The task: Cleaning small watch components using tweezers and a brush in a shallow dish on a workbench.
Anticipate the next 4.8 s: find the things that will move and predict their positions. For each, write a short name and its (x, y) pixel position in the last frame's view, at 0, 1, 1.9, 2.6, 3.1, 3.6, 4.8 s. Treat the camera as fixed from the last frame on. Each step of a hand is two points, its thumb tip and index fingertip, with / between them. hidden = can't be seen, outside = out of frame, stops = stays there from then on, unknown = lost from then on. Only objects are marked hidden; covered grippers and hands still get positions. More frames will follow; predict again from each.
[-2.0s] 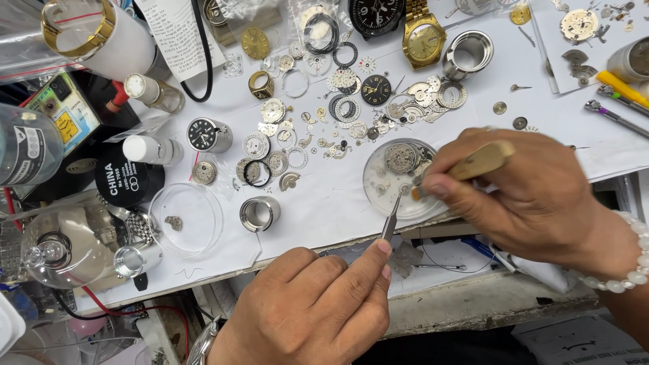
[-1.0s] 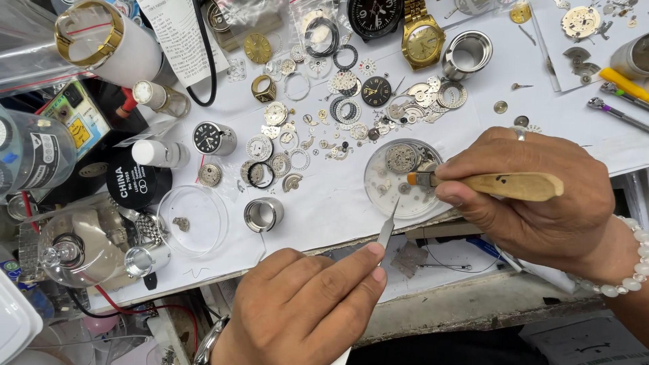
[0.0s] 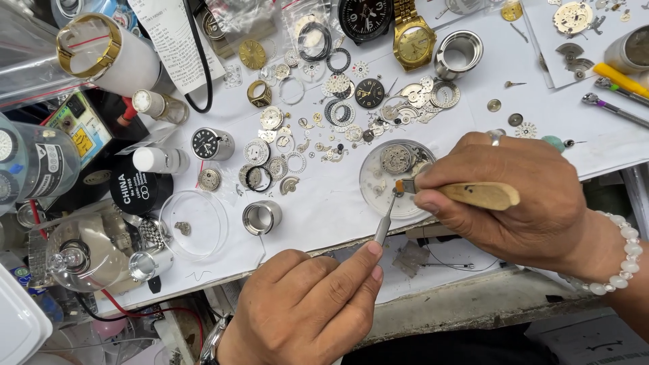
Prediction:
steel tweezers: (380, 234) (387, 248) (388, 257) (389, 263) (386, 235) (386, 235) (349, 284)
wooden-handled brush: (455, 191) (451, 217) (490, 217) (502, 211) (427, 163) (416, 164) (484, 202)
small silver watch wheel: (398, 192) (402, 202) (407, 200) (413, 203) hidden hidden hidden
left hand: (381, 271)/(363, 286) (392, 288)/(369, 310) (391, 299)/(374, 320) (387, 303)/(376, 314) (384, 264)/(373, 275) (383, 268)/(372, 282) (362, 283)/(354, 283)
right hand: (421, 203)/(426, 180) (418, 229)/(426, 202) (447, 225)/(451, 195) (462, 226)/(459, 197) (411, 181)/(411, 169) (403, 177)/(407, 172) (476, 221)/(457, 199)

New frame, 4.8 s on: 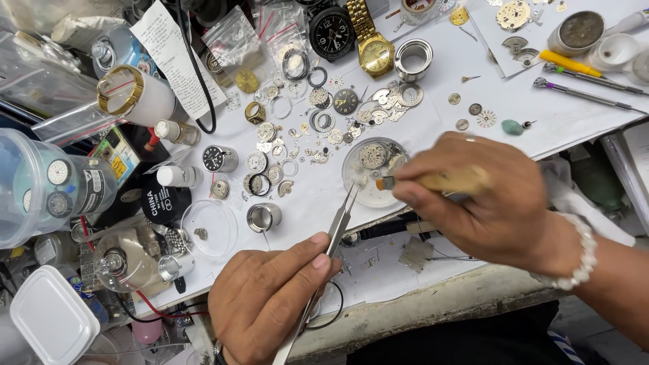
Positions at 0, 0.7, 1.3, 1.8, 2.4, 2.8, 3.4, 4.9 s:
steel tweezers: (326, 261) (393, 216) (394, 139) (406, 130) (360, 165) (306, 226) (306, 232) (302, 237)
wooden-handled brush: (432, 182) (619, 78) outside (645, 69) (641, 72) (519, 139) (466, 167) (393, 180)
small brass-toned watch wheel: (454, 98) (454, 98) (454, 98) (454, 98) (429, 114) (374, 183) (357, 195) (339, 195)
left hand: (339, 261)/(326, 258) (411, 211)/(400, 205) (418, 134)/(406, 118) (425, 125)/(416, 115) (390, 152)/(375, 144) (330, 217)/(318, 208) (330, 224)/(314, 217) (320, 221)/(309, 218)
right hand: (424, 199)/(413, 183) outside/(607, 73) outside/(643, 66) outside/(637, 65) outside/(635, 67) (522, 125)/(500, 127) (432, 167)/(435, 152) (373, 188)/(376, 183)

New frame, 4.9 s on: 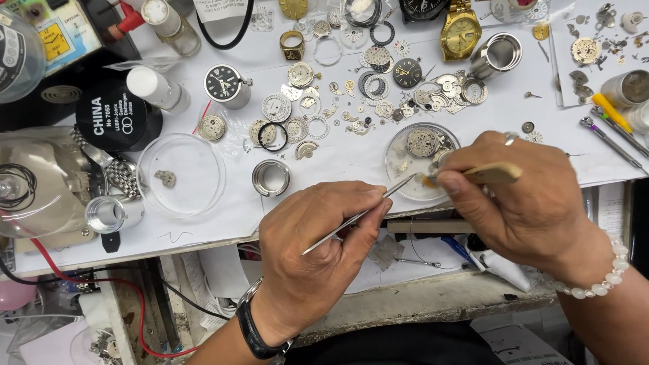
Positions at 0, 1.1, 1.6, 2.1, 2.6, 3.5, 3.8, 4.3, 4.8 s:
steel tweezers: (357, 216) (357, 214) (358, 213) (369, 215) (448, 172) (537, 118) (536, 114) (538, 117) (424, 161)
wooden-handled brush: (471, 176) (472, 172) (472, 168) (534, 201) (527, 232) (522, 231) (523, 232) (523, 232) (559, 207)
small dark steel watch wheel: (527, 127) (527, 127) (527, 127) (527, 127) (527, 127) (527, 127) (527, 127) (527, 127) (457, 134)
left hand: (383, 203)/(378, 196) (384, 196)/(375, 194) (385, 196)/(378, 194) (396, 204)/(388, 192) (463, 167)/(464, 150) (550, 125)/(556, 108) (551, 119)/(556, 102) (554, 120)/(559, 105) (456, 149)/(456, 138)
right hand: (445, 180)/(442, 175) (444, 176)/(448, 172) (448, 172)/(446, 166) (493, 206)/(479, 183) (500, 238)/(516, 208) (497, 237)/(514, 208) (498, 236)/(512, 206) (497, 237)/(512, 206) (537, 207)/(524, 188)

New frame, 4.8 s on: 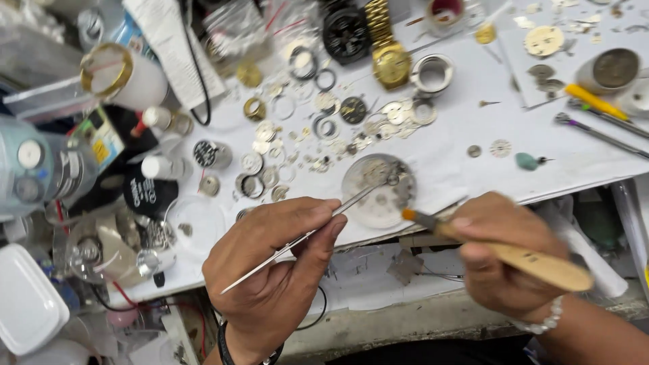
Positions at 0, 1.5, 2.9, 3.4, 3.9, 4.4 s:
steel tweezers: (303, 238) (284, 272) stops
wooden-handled brush: (493, 247) (378, 209) (387, 207) (395, 192) (382, 202) (387, 199)
left hand: (341, 219)/(328, 214) (302, 254)/(291, 257) (289, 256)/(288, 259) (295, 256)/(289, 259) stops
right hand: (469, 250)/(458, 229) (362, 222)/(370, 205) (362, 216)/(373, 204) (374, 208)/(386, 195) (356, 215)/(369, 203) (366, 214)/(378, 200)

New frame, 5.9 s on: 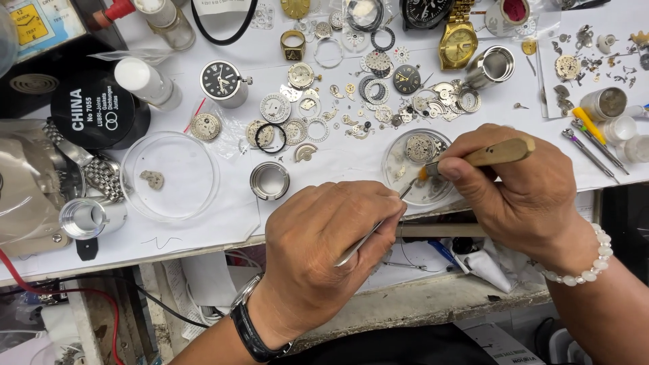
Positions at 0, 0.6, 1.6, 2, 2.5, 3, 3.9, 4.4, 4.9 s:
steel tweezers: (377, 225) (374, 222) (374, 222) (375, 225) (379, 218) (377, 223) (377, 226) (368, 224) (378, 212)
wooden-handled brush: (474, 160) (470, 179) (469, 176) (551, 162) (475, 173) (479, 163) (480, 161) (541, 151) (496, 164)
left hand: (391, 206)/(392, 208) (391, 201)/(390, 206) (393, 203)/(391, 206) (397, 204)/(387, 207) (391, 198)/(396, 204) (391, 204)/(393, 206) (391, 205)/(392, 207) (386, 202)/(381, 205) (389, 193)/(389, 203)
right hand: (449, 174)/(448, 165) (442, 184)/(452, 177) (446, 180)/(447, 175) (514, 157)/(512, 150) (447, 181)/(451, 170) (449, 170)/(450, 166) (448, 170)/(453, 166) (526, 148)/(517, 139) (470, 169)/(465, 158)

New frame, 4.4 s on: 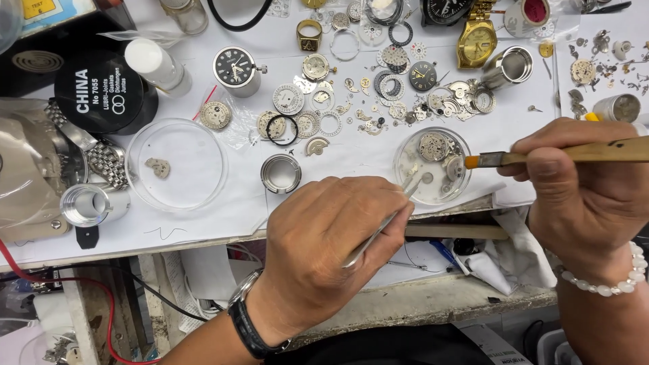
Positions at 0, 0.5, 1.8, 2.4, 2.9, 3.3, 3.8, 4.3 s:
steel tweezers: (383, 223) (394, 211) (392, 215) (429, 257) (397, 226) (392, 229) (390, 228) (386, 227)
wooden-handled brush: (558, 156) (512, 168) (494, 175) (586, 190) (527, 181) (503, 167) (575, 119) (573, 142)
small dark steel watch wheel: (427, 177) (431, 178) hidden (470, 179) (450, 176) (448, 177) (446, 178) (438, 179)
left hand: (402, 201)/(399, 205) (406, 193)/(407, 203) (407, 196)/(410, 199) (442, 246)/(442, 248) (412, 218)/(416, 213) (410, 217)/(413, 212) (407, 214)/(410, 213) (403, 212)/(406, 212)
right hand: (543, 152)/(532, 143) (485, 172)/(479, 160) (468, 181)/(469, 171) (565, 186)/(547, 165) (491, 182)/(489, 173) (474, 172)/(476, 166) (608, 91)/(561, 118) (568, 129)/(539, 140)

